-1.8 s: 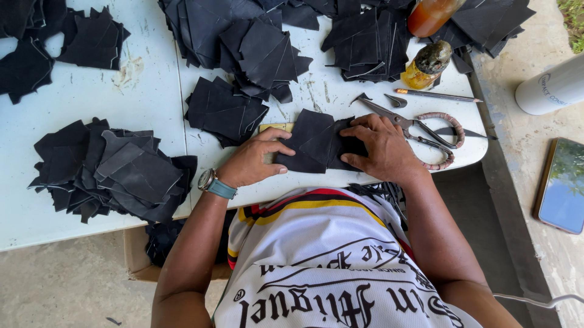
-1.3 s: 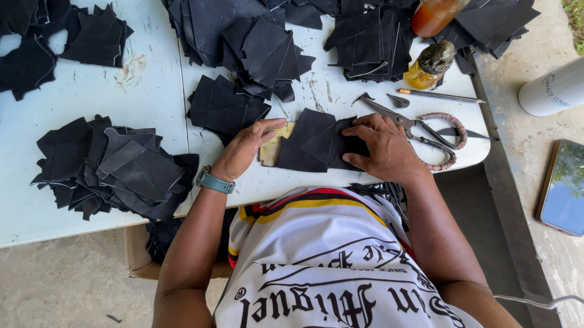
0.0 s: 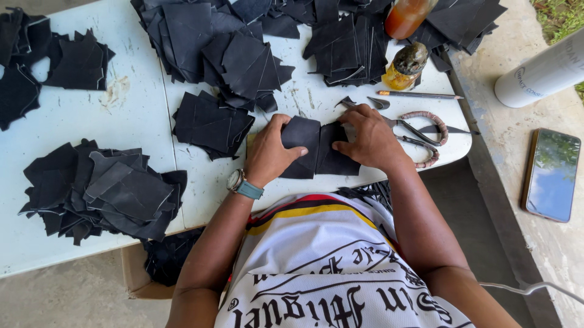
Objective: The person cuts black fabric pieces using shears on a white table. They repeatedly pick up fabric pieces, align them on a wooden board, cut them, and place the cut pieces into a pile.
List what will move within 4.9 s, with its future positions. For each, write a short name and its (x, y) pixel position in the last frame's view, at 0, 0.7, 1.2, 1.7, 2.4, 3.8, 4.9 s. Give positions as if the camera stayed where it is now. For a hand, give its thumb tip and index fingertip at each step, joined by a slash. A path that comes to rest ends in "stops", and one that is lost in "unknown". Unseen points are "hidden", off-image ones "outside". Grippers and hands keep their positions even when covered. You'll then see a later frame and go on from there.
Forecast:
angular black fabric piece: (299, 148) (317, 143) (326, 136) (330, 121) (341, 49) (332, 55) (332, 55)
small black fabric piece: (338, 150) (332, 143) (345, 133) hidden hidden hidden hidden
jagged black fabric piece: (246, 64) (246, 64) (246, 64) (246, 64) (246, 64) (269, 90) (303, 115)
left hand: (303, 148)/(287, 122) (320, 134)/(319, 117) (316, 124)/(306, 117) (328, 127)/(322, 117) (338, 54)/(314, 24) (254, 106)/(249, 103) (220, 130)/(177, 108)
right hand: (337, 146)/(342, 120) (335, 124)/(335, 102) (352, 115)/(332, 109) (345, 115)/(341, 96) (355, 117)/(360, 98) (284, 107)/(292, 79) (302, 125)/(306, 105)

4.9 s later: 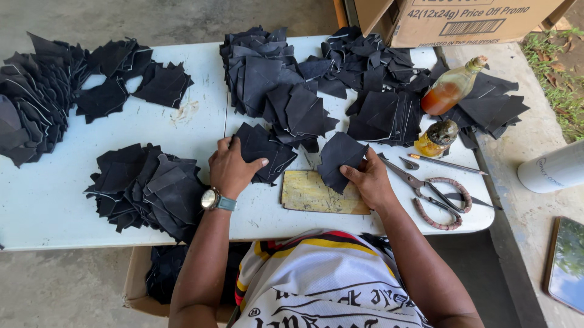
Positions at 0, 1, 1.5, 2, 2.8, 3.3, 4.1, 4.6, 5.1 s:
jagged black fabric piece: (340, 161) (345, 164) (344, 162) (343, 162) (368, 171) (369, 171) (371, 165) (365, 170) (356, 187)
broad black fabric piece: (258, 149) (258, 152) (258, 149) (249, 146) (327, 184) (315, 182) (319, 187) (325, 190) (325, 190)
left hand: (267, 161)/(235, 137) (260, 162)/(233, 145) (264, 157)/(231, 139) (236, 145)/(225, 139) (317, 167)/(321, 160) (307, 161)/(313, 157) (313, 170)/(315, 161) (348, 163)/(345, 144) (341, 173)/(341, 161)
right hand: (342, 168)/(347, 153) (342, 172)/(347, 155) (344, 169)/(349, 153) (343, 169)/(348, 154) (373, 175)/(373, 162) (381, 171)/(384, 163) (382, 172)/(386, 162) (377, 180)/(375, 176) (394, 170)/(386, 163)

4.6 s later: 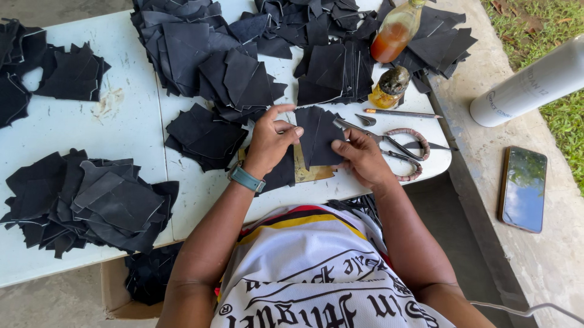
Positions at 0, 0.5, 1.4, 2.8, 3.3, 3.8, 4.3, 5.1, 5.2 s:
jagged black fabric piece: (319, 137) (313, 156) stops
broad black fabric piece: (280, 169) (280, 169) (280, 169) (280, 169) (280, 169) (275, 163) (277, 166) (278, 130) (271, 158)
left hand: (301, 130)/(296, 108) (297, 141)/(296, 128) (270, 124)/(272, 111) (229, 89)/(240, 90) (256, 146)/(250, 135) (271, 137)/(267, 131) (284, 134)/(280, 118) (259, 108)/(254, 95) (255, 139)/(249, 120)
right hand: (337, 143)/(335, 138) (353, 130)/(344, 123) (315, 179)/(310, 154) (322, 153)/(319, 130) (313, 166)/(315, 135) (308, 176)/(308, 144) (308, 176)/(308, 143) (308, 176)/(313, 145) (309, 175)/(310, 142)

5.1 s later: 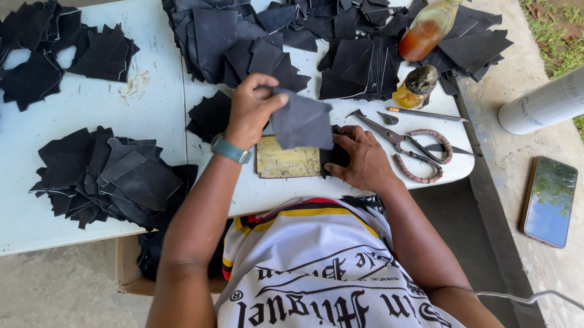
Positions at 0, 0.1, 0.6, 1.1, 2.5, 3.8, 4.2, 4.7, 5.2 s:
broad black fabric piece: (302, 120) (292, 148) (299, 147) (300, 153) (298, 154) (287, 128) (302, 89) (316, 77) (319, 102)
shears with wrapped handles: (401, 141) (401, 141) (401, 141) (401, 141) (401, 141) (431, 159) (355, 158) (354, 142) (352, 143)
left hand: (284, 98)/(279, 85) (276, 129)/(271, 109) (278, 157)/(276, 153) (278, 160)/(273, 156) (241, 141)/(250, 134) (279, 139)/(278, 120) (309, 115)/(303, 82) (320, 100)/(315, 61) (322, 122)/(317, 85)
right hand: (327, 169)/(333, 139) (328, 169)/(330, 136) (328, 168)/(331, 135) (327, 168)/(331, 131) (327, 168)/(331, 130) (419, 166)/(434, 162) (335, 167)/(340, 168) (334, 152)/(339, 159) (332, 152)/(336, 156)

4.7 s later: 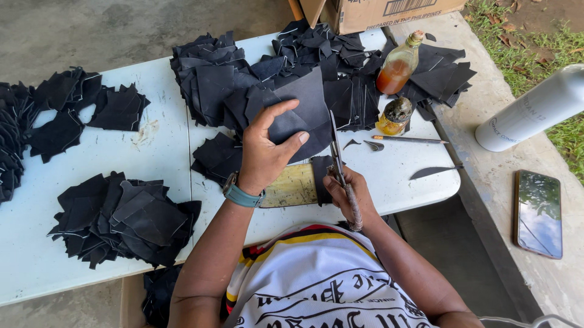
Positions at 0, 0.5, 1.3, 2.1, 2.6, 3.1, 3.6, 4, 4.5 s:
broad black fabric piece: (297, 114) (302, 134) (294, 158) (290, 184) (292, 186) (288, 182) (288, 182) (294, 185) (296, 186)
shears with wrapped handles: (339, 168) (338, 168) (327, 175) (378, 168) stops
left hand: (304, 133)/(296, 102) (308, 151)/(301, 121) (302, 174)/(294, 143) (293, 186)/(290, 164) (295, 188)/(292, 165) (221, 143)/(215, 126) (247, 176)/(238, 162) (295, 193)/(270, 171) (293, 183)/(282, 168)
right hand: (325, 179)/(331, 186) (324, 179)/(327, 183) (317, 186)/(316, 191) (384, 189)/(395, 168) (316, 195)/(317, 170) (321, 192)/(318, 166) (358, 164)/(343, 148) (334, 187)/(339, 151) (341, 171)/(342, 161)

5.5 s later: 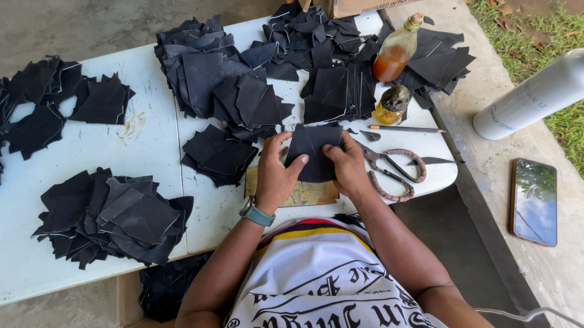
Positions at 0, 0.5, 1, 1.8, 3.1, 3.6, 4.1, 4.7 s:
broad black fabric piece: (314, 152) (321, 88) (316, 95) (297, 89) (303, 99) stops
black fabric scrap: (215, 151) (215, 151) (215, 151) (215, 151) (215, 151) (215, 151) (193, 158) (188, 156)
left hand: (307, 154)/(293, 135) (317, 94)/(309, 83) (311, 95)/(310, 93) (293, 96)/(292, 89) (277, 140)/(278, 121) (207, 137)/(194, 120) (214, 164)/(173, 150) (206, 163)/(176, 153)
right hand: (325, 147)/(322, 135) (348, 144)/(347, 134) (345, 116)/(345, 97) (334, 124)/(336, 112) (321, 126)/(314, 106) (313, 127)/(316, 124) (258, 132)/(277, 95) (279, 115)/(278, 119)

